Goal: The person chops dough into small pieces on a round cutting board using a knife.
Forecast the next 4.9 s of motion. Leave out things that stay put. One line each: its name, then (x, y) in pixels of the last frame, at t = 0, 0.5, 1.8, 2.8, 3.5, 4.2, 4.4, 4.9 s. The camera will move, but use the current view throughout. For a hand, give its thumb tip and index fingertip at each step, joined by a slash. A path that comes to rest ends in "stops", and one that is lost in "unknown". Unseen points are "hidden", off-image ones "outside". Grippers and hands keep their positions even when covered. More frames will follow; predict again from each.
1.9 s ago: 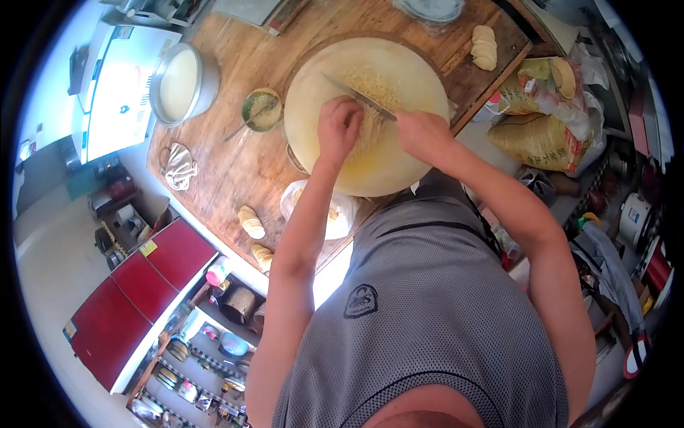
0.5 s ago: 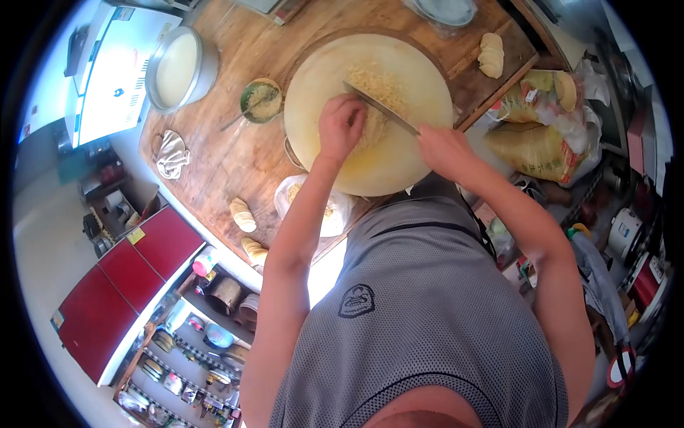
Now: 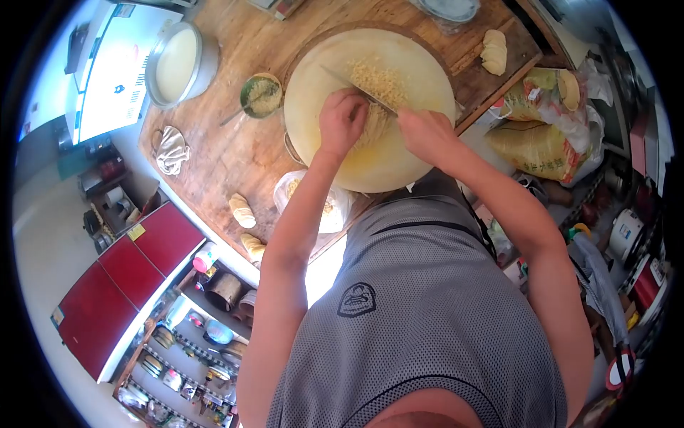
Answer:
steel kitchen knife: (366, 93) (376, 101) (394, 114) (364, 97) (401, 119) (368, 102) (375, 106) (364, 100)
right hand: (408, 125)/(406, 121) (416, 134)/(417, 133) (436, 146)/(438, 145) (404, 130)/(406, 127) (436, 149)/(444, 151) (410, 133)/(412, 132) (415, 135)/(416, 133) (407, 133)/(407, 131)

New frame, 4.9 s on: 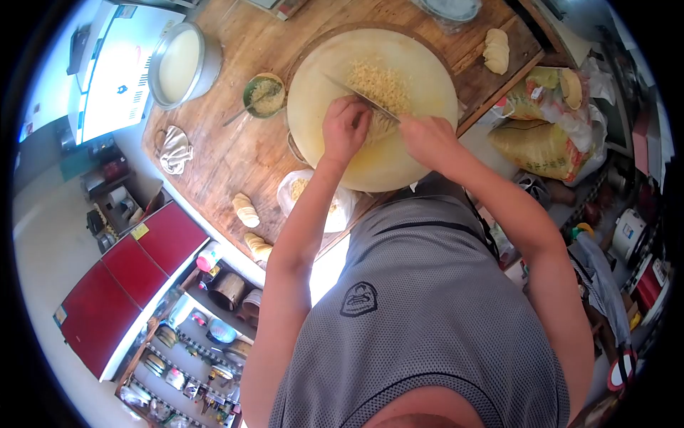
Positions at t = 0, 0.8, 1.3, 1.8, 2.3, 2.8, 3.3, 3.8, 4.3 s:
steel kitchen knife: (367, 100) (359, 93) (396, 117) (388, 116) (386, 113) (359, 100) (376, 110) (366, 99) (366, 99)
left hand: (367, 112)/(364, 109) (367, 113)/(366, 109) (347, 108)/(345, 103) (364, 117)/(361, 112) (363, 116)/(360, 113) (364, 116)/(361, 113) (364, 115)/(362, 112) (361, 114)/(357, 114) (359, 102)/(354, 104)
right hand: (410, 133)/(410, 130) (401, 124)/(403, 123) (430, 147)/(439, 147) (431, 148)/(438, 148) (422, 139)/(429, 137) (403, 130)/(406, 128) (416, 141)/(422, 140) (403, 125)/(410, 124) (402, 127)/(409, 126)

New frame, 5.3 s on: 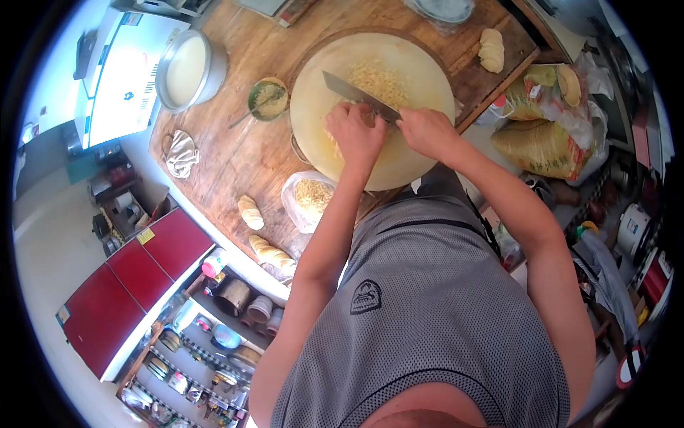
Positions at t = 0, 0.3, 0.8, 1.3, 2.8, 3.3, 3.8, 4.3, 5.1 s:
steel kitchen knife: (364, 98) (364, 98) (364, 99) (363, 103) (349, 95) (383, 114) (369, 110) stops
left hand: (376, 114)/(367, 111) (377, 116)/(373, 113) (362, 130)/(358, 128) (342, 111)/(340, 107) (361, 117)/(359, 114) (363, 121)/(358, 116) (365, 122)/(361, 118) stops

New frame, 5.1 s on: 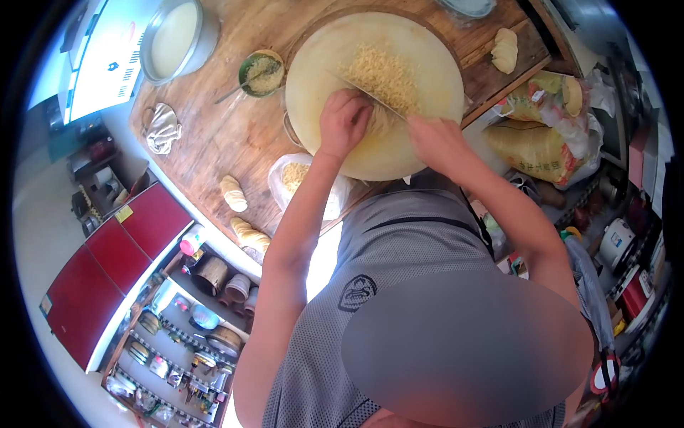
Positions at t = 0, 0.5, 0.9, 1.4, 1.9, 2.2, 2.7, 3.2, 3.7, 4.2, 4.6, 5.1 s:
steel kitchen knife: (374, 98) (400, 112) (367, 93) (377, 102) (371, 63) (397, 71) (401, 83) (403, 91) (403, 89) (392, 108) (382, 108) (394, 111)
bundle of pale yellow dough strips: (375, 117) (376, 116) (376, 118) (376, 118) (375, 117) (352, 116) (353, 110) (362, 112) (359, 111) (369, 115) stops
left hand: (368, 109)/(367, 105) (368, 108)/(366, 105) (369, 108)/(367, 105) (368, 108)/(366, 104) (367, 112)/(363, 106) (405, 134)/(401, 124) (373, 135)/(377, 129) (363, 113)/(355, 100) (379, 118)/(374, 113) (363, 116)/(356, 106) (367, 114)/(363, 109) (366, 113)/(362, 109)
right hand: (415, 130)/(417, 129) (442, 147)/(446, 147) (408, 125)/(411, 123) (420, 138)/(422, 137) (402, 104)/(411, 104) (426, 115)/(436, 119) (432, 128)/(444, 131) (432, 133)/(444, 137) (432, 131)/(443, 135) (430, 144)/(439, 145) (422, 140)/(426, 140) (436, 140)/(439, 140)

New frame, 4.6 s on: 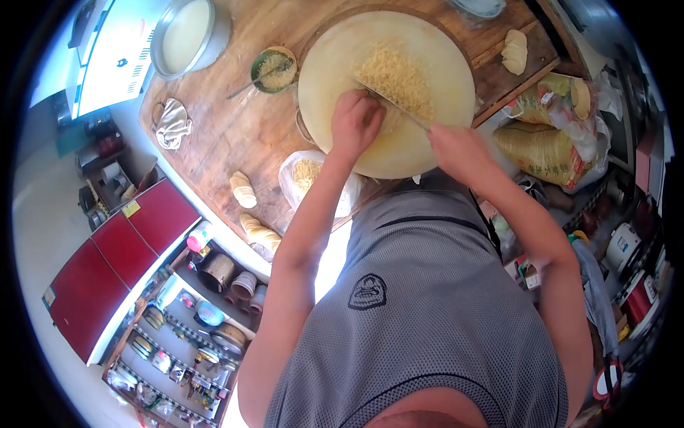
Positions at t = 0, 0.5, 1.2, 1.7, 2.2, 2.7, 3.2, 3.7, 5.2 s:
steel kitchen knife: (395, 106) (407, 109) (410, 114) (369, 89) (409, 111) (421, 109) (426, 105) hidden (400, 111)
left hand: (380, 112)/(376, 106) (379, 111)/(376, 107) (379, 111)/(376, 107) (380, 110)/(377, 106) (376, 113)/(373, 105) (377, 115)/(378, 109) (385, 104)/(391, 100) (381, 103)/(385, 100) (373, 115)/(370, 108)
right hand: (434, 139)/(438, 139) (448, 139)/(451, 139) (449, 147)/(452, 145) (412, 122)/(413, 120) (446, 147)/(454, 147) (453, 148)/(462, 150) (456, 146)/(466, 150) unknown

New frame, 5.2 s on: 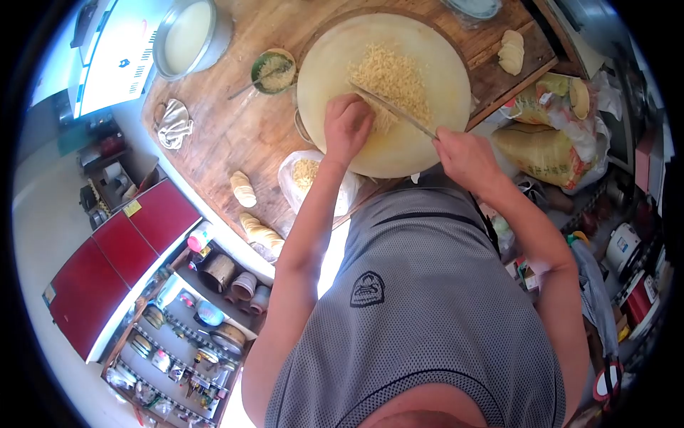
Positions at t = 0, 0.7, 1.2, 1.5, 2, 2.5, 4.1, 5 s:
steel kitchen knife: (395, 110) (393, 108) (355, 92) (394, 112) (349, 91) (402, 111) (390, 116) (402, 125)
right hand: (436, 143)/(445, 143) (432, 136)/(436, 133) (403, 122)/(404, 119) (433, 139)/(438, 138) (395, 119)/(398, 117) (444, 147)/(448, 145) (431, 146)/(434, 144) (441, 154)/(444, 152)

